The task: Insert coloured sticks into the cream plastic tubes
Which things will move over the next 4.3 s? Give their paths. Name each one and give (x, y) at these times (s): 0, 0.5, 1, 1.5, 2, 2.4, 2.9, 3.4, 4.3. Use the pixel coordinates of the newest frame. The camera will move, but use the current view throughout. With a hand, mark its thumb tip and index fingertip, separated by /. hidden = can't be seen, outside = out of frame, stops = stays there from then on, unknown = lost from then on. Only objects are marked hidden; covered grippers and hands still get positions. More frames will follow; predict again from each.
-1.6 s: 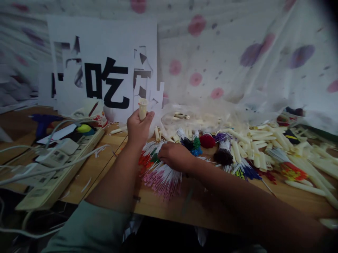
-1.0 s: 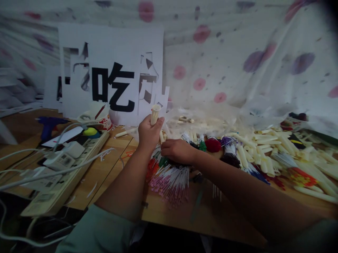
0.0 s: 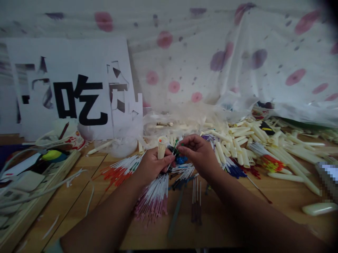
cream slotted plastic tube: (162, 148) (148, 161) (161, 149) (158, 151) (168, 160) (172, 165) (170, 156) (170, 151) (143, 140)
green-tipped stick: (176, 148) (176, 149) (175, 148) (173, 150) (200, 169) (184, 167) (179, 157) hidden hidden
left hand: (175, 155)/(171, 159) (143, 162)/(144, 166) (175, 156)/(173, 161) (176, 161)/(175, 164) (175, 159)/(176, 161) (177, 162)/(177, 165) (170, 158)/(173, 155) (171, 157)/(167, 150) (153, 140)/(149, 146)
right hand: (180, 148)/(184, 145) (188, 140)/(192, 138) (178, 150)/(181, 146) (178, 156)/(175, 152) (215, 183)/(218, 180) (187, 171)/(183, 168) (181, 158)/(180, 159) (181, 152)/(178, 153) (158, 172)/(160, 170)

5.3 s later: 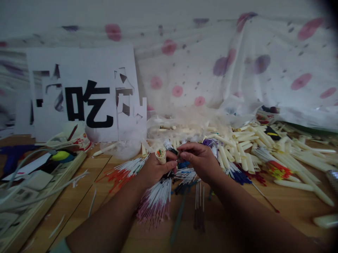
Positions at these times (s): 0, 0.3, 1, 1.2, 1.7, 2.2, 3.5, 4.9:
cream slotted plastic tube: (161, 155) (163, 157) (171, 162) (173, 159) (173, 156) (156, 146) (154, 144) (169, 162)
black-tipped stick: (178, 153) (203, 156) (177, 165) (180, 162) hidden hidden hidden hidden
left hand: (177, 162)/(178, 164) (172, 156)/(172, 155) (178, 168)/(180, 158) (170, 162)/(177, 156) (172, 160)/(172, 152) (161, 147)/(160, 148) (163, 147)/(160, 150) (175, 158)/(175, 161)
right hand: (180, 154)/(179, 150) (225, 156)/(229, 151) (182, 168)/(175, 166) (184, 163)/(181, 163) (185, 156)/(183, 158) (178, 161)/(173, 159) (163, 205)/(169, 205) (215, 188)/(210, 183)

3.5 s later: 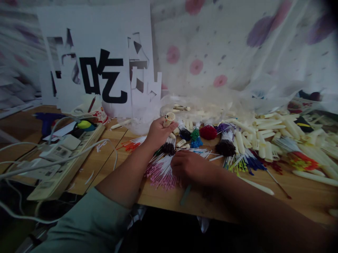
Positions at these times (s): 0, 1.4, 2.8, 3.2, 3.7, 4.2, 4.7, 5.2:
cream slotted plastic tube: (169, 119) (184, 138) (191, 129) (183, 124) (147, 116) (173, 131) (176, 131) (176, 132)
left hand: (178, 123)/(174, 127) (191, 135)/(190, 138) (190, 133)/(186, 126) (182, 127)/(180, 124) (163, 116)/(157, 121) (183, 130)/(176, 134) (186, 132)/(180, 135) (186, 133)/(181, 136)
right hand: (175, 175)/(180, 176) (248, 160)/(247, 153) (205, 129)/(201, 131) (204, 131)/(198, 125) (151, 155)/(153, 158) (205, 150)/(203, 152) (197, 151)/(198, 154) (194, 154)/(195, 155)

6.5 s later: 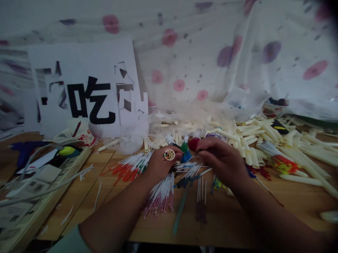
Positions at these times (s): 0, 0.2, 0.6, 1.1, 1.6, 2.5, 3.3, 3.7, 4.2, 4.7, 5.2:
cream slotted plastic tube: (169, 155) (173, 156) (180, 162) (181, 157) (184, 154) (169, 151) (168, 150) (170, 154) (173, 158) (177, 160) (180, 161)
brown-tipped stick: (194, 155) (222, 160) (205, 164) (197, 159) hidden hidden hidden hidden hidden hidden hidden
left hand: (183, 154)/(182, 155) (181, 155)/(181, 158) (187, 159)/(187, 161) (189, 169)/(185, 152) (182, 157)/(183, 152) (181, 154)/(173, 158) (183, 156)/(182, 156) (188, 161)/(186, 163) (189, 159)/(186, 161) (182, 156)/(183, 159) (191, 163)/(185, 158)
right hand: (200, 153)/(199, 152) (241, 165)/(253, 160) (210, 170)/(211, 168) (204, 165)/(204, 160) (197, 157)/(195, 157) (202, 169)/(200, 171) (192, 160)/(195, 159) (191, 156)/(190, 153) (189, 156)/(188, 156) unknown

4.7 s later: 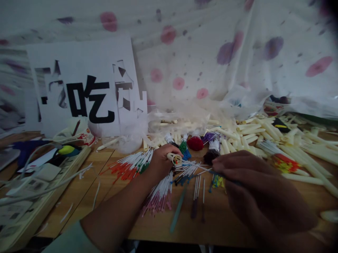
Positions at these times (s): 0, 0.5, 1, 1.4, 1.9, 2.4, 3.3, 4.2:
cream slotted plastic tube: (175, 159) (178, 160) (181, 154) (179, 150) (174, 157) (174, 158) (171, 155) (170, 158)
purple-tipped stick: (203, 200) (203, 200) (203, 200) (203, 200) (203, 200) hidden hidden (198, 158)
left hand: (180, 155)/(181, 158) (188, 162)/(183, 157) (180, 157)/(182, 150) (179, 155)/(177, 148) (186, 159)/(176, 160) (187, 160)/(179, 162) (185, 158)/(181, 161) (185, 156)/(186, 157)

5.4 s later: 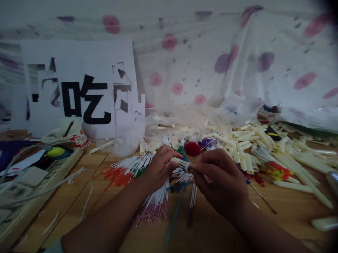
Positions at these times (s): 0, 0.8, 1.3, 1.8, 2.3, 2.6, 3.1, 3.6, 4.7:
cream slotted plastic tube: (181, 164) (181, 158) (178, 159) (171, 157) (173, 155) (175, 156) (178, 159) (176, 157) (166, 156)
teal tweezers: (173, 221) (173, 221) (173, 221) (168, 225) (227, 163) (218, 167) (218, 169) (222, 169) hidden
left hand: (177, 164)/(184, 159) (175, 158)/(179, 163) (174, 156)/(181, 167) (167, 155)/(175, 167) (168, 152)/(175, 165) (169, 153)/(175, 165) (173, 155)/(175, 166) (172, 155)/(176, 162) (179, 163)/(172, 164)
right hand: (195, 169)/(193, 170) (239, 167)/(236, 165) (240, 204)/(229, 192) (177, 209)/(180, 210) (199, 160)/(203, 154) (192, 166)/(193, 161) (191, 164)/(193, 163) (193, 164)/(194, 162) (192, 218)/(190, 222)

